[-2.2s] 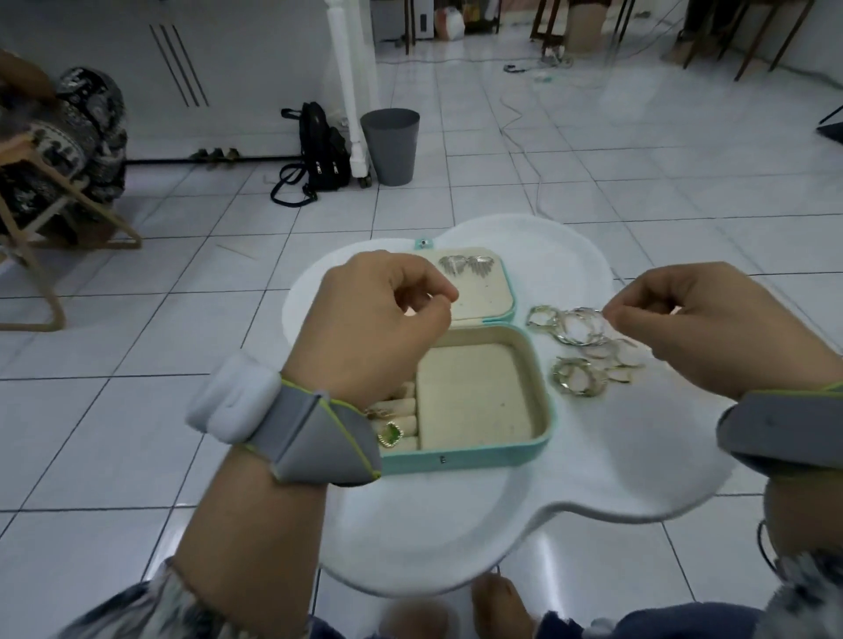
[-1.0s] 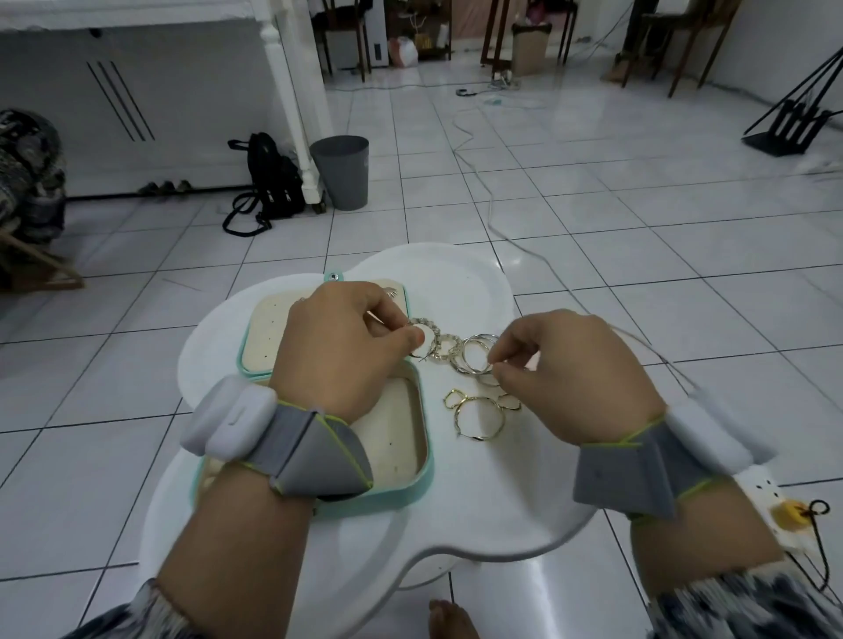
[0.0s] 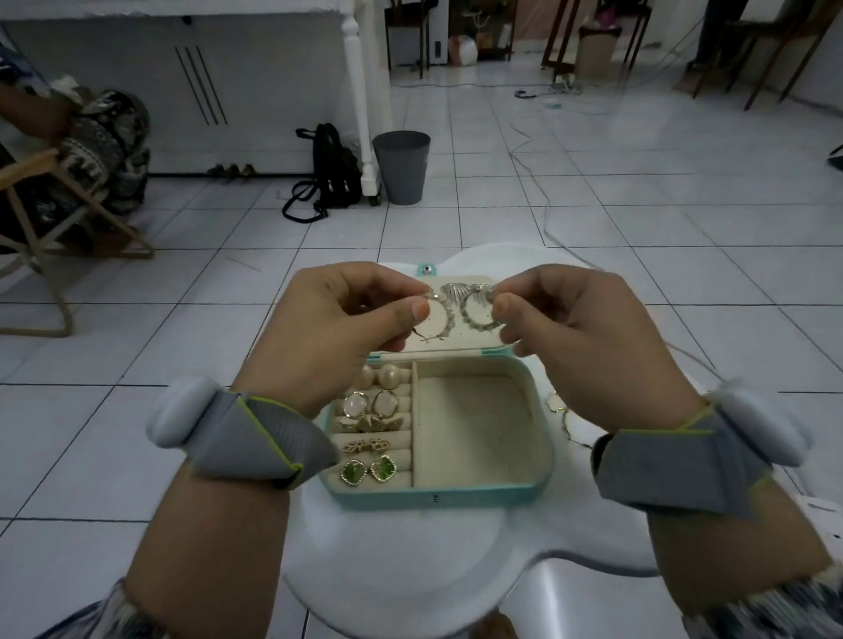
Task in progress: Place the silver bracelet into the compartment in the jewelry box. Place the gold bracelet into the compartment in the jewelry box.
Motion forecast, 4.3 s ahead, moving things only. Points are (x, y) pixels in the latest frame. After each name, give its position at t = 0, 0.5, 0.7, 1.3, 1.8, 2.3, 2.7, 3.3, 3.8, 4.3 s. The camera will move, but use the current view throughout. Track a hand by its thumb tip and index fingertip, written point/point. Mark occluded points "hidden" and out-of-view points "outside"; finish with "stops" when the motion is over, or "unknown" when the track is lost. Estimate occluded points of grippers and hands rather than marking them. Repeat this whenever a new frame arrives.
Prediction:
small twisted silver hoop: (432, 316) (410, 311) (411, 320) (441, 390) stops
small twisted silver hoop: (481, 308) (417, 310) (417, 320) (444, 390) stops
large gold hoop: (581, 427) (581, 427) (581, 427) (581, 427) (581, 427) (581, 427) (581, 427) (590, 428) (654, 357) (678, 343)
left hand: (424, 309)/(429, 297) (401, 297)/(397, 286) (410, 300)/(407, 296) (345, 326)/(342, 345) (352, 333)/(347, 349) (354, 329)/(345, 344) (406, 285)/(406, 286) (585, 374)/(585, 364) (599, 360)/(603, 359) (589, 360)/(588, 350)
right hand: (494, 298)/(480, 305) (422, 305)/(409, 296) (415, 318)/(409, 303) (447, 374)/(445, 379) (433, 396)/(436, 376) (441, 372)/(448, 374) (590, 330)/(587, 330) (617, 441)/(607, 436) (679, 372)/(678, 382) (719, 333)/(714, 330)

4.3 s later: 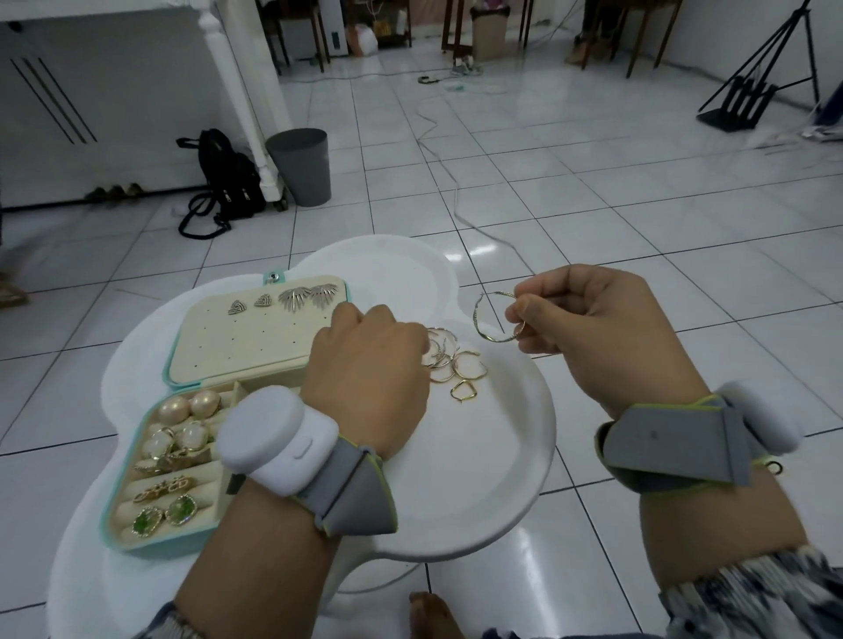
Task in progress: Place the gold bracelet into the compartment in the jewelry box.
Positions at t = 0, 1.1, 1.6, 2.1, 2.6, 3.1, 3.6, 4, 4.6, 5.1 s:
large gold hoop: (498, 316) (477, 313) (458, 319) (436, 313) (349, 307) (277, 317) (254, 452) (244, 464) (253, 477) (253, 475)
large gold hoop: (439, 353) (437, 373) (439, 388) (418, 356) (355, 307) (292, 315) (269, 448) (256, 462) (258, 476) (253, 475)
left hand: (417, 348)/(424, 337) (421, 361)/(434, 355) (430, 379)/(421, 370) (430, 348)/(427, 357) (324, 297)/(324, 310) (268, 298)/(268, 309) (138, 345)/(136, 360) (174, 353)/(173, 364) (176, 351)/(174, 360) (189, 278)/(193, 274)
right hand: (522, 302)/(515, 301) (501, 298)/(493, 296) (483, 305)/(472, 302) (461, 301)/(448, 290) (381, 299)/(373, 287) (310, 316)/(300, 298) (280, 427)/(269, 429) (266, 433)/(255, 437) (273, 427)/(254, 427) (386, 298)/(389, 299)

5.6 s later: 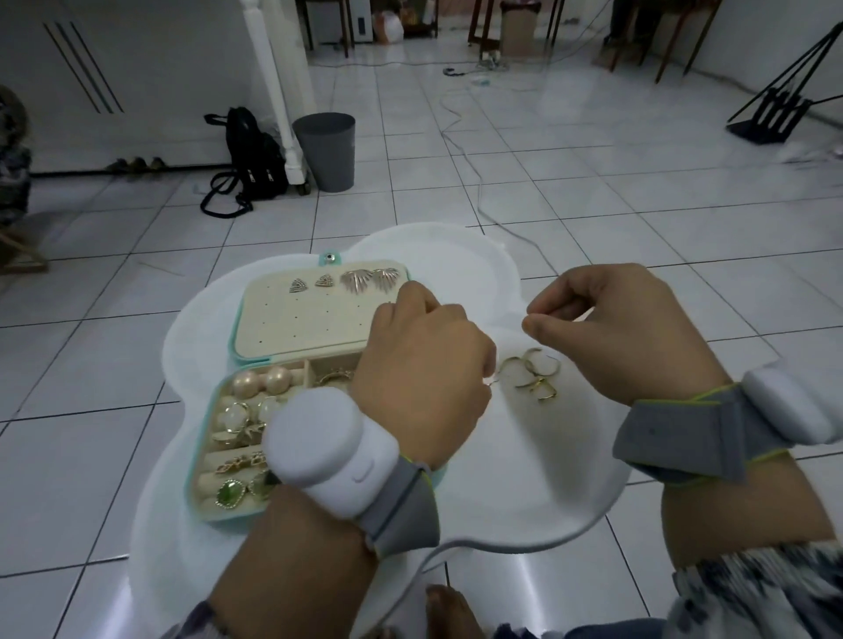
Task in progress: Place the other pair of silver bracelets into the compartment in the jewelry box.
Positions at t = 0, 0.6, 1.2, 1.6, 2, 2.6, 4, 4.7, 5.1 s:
large silver hoop: (476, 349) (493, 324) (462, 281) (437, 255) (439, 272) (444, 277) (388, 383) (382, 396) (385, 385)
large silver hoop: (479, 350) (495, 324) (462, 321) (463, 304) (456, 282) (448, 278) (388, 383) (382, 396) (385, 385)
left hand: (484, 359)/(490, 349) (481, 315)/(482, 323) (445, 274)/(451, 282) (402, 246)/(417, 256) (402, 253)/(418, 258) (412, 250)/(431, 242) (226, 306)/(233, 320) (236, 306)/(240, 320) (246, 310)/(245, 325)
right hand: (532, 318)/(531, 319) (525, 329)/(519, 326) (443, 332)/(455, 321) (480, 303)/(472, 320) (481, 267)/(474, 272) (472, 264)/(457, 263) (395, 353)/(385, 361) (372, 405)/(376, 401) (391, 400)/(389, 407)

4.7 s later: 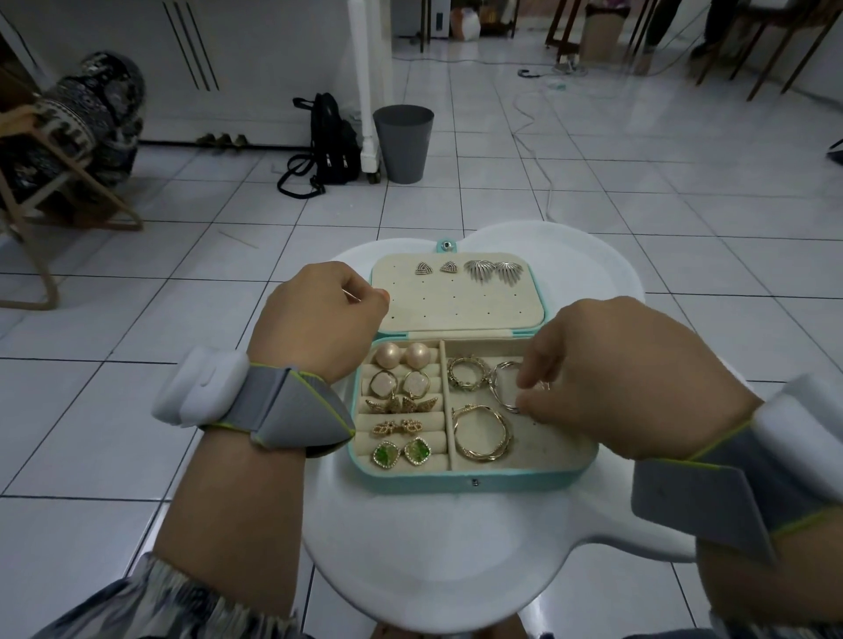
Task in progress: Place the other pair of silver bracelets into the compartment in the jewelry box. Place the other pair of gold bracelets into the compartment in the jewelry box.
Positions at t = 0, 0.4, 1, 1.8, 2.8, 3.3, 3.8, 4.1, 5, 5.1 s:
medium gold hoop: (650, 381) (650, 381) (650, 381) hidden (647, 320) (592, 289) (536, 283) (526, 312) (558, 426) (560, 429)
medium gold hoop: (677, 374) (677, 374) (677, 374) (683, 374) (693, 308) (600, 287) (539, 284) (529, 312) (557, 426) (560, 429)
left hand: (382, 281)/(381, 295) (390, 286)/(386, 300) (503, 270)/(501, 263) (655, 367)/(667, 364) (632, 285)/(634, 287) (563, 266)/(590, 257) (523, 249)/(535, 245) (525, 290)/(525, 292) (560, 390)/(563, 398) (563, 389)/(566, 397)
right hand: (519, 392)/(521, 390) (532, 390)/(534, 397) (666, 346)/(665, 342) (694, 383)/(685, 385) (714, 286)/(706, 288) (623, 278)/(619, 268) (543, 284)/(548, 268) (531, 307)/(538, 293) (600, 295)/(593, 308) (603, 295)/(596, 308)

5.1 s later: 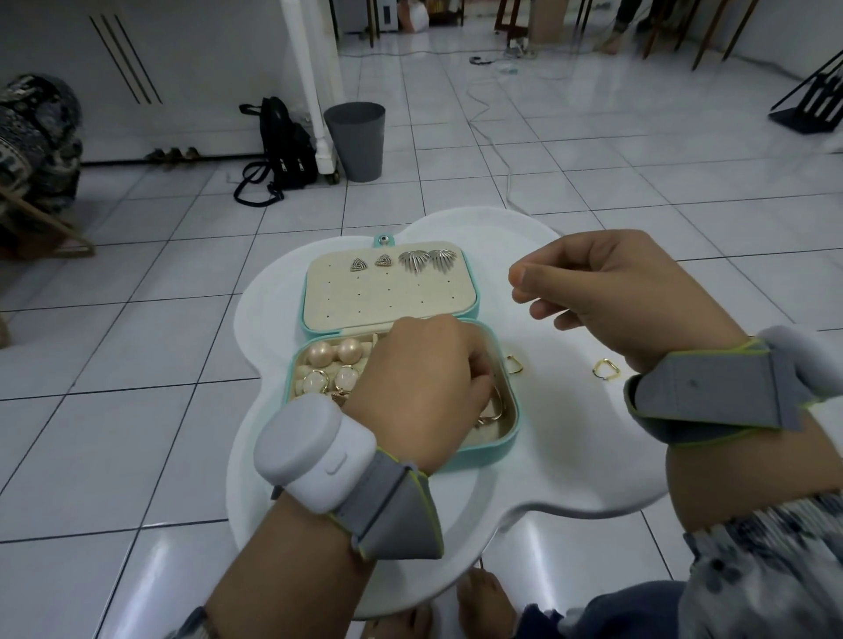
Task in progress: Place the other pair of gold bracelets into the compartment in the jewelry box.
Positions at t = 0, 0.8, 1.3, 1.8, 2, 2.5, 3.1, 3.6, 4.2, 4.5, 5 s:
tiny gold hoop: (514, 365) (514, 365) (514, 365) hidden hidden hidden (564, 265) (509, 273) (466, 435) (459, 435) (467, 434)
tiny gold hoop: (606, 370) (606, 370) (606, 370) (605, 365) (607, 365) (593, 328) (569, 266) (511, 273) (466, 435) (460, 435) (467, 434)
left hand: (488, 368)/(493, 375) (469, 406)/(482, 381) (518, 330)/(516, 327) (516, 339)/(534, 330) (519, 341)/(535, 327) (528, 308)/(546, 300) (532, 264)/(554, 252) (488, 272)/(499, 257) (458, 423)/(477, 421) (459, 415)/(477, 412) (454, 409)/(482, 413)
right hand: (515, 273)/(512, 285) (525, 262)/(520, 275) (577, 339)/(569, 330) (601, 368)/(591, 352) (603, 367)/(592, 350) (596, 355)/(600, 348) (563, 267)/(572, 261) (503, 273)/(513, 262) (492, 255)/(494, 263) (494, 256)/(495, 262) (504, 252)/(504, 258)

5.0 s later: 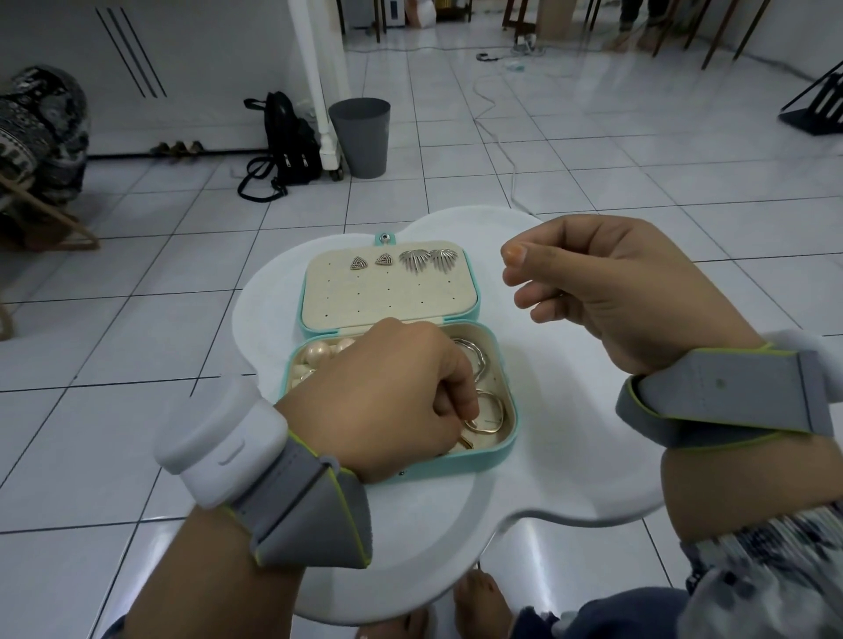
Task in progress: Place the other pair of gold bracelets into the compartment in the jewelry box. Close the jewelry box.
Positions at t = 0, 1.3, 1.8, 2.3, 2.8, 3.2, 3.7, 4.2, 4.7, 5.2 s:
teal jewelry box: (395, 356) (395, 356) (391, 333) (394, 322) (402, 370) (401, 371) (394, 375) (395, 369) (399, 371) (418, 309)
tiny gold hoop: (462, 440) (425, 438) (425, 438) (425, 438) hidden hidden hidden hidden hidden hidden
tiny gold hoop: (462, 440) (425, 438) (425, 438) (425, 438) hidden hidden hidden hidden hidden hidden
left hand: (451, 412)/(480, 416) (313, 307)/(290, 285) (302, 260)/(303, 238) (302, 281)/(287, 243) (282, 339)/(298, 335) (314, 360)/(303, 342) (312, 359)/(308, 327) (313, 356)/(312, 324) (323, 340)/(307, 365) (341, 272)/(325, 328)
right hand: (505, 253)/(505, 259) (459, 280)/(464, 263) (475, 264)/(461, 240) (494, 276)/(494, 244) (523, 315)/(501, 307) (489, 338)/(492, 321) (394, 439)/(366, 380) (402, 442)/(374, 385) (446, 370)/(483, 309) (483, 293)/(484, 302)

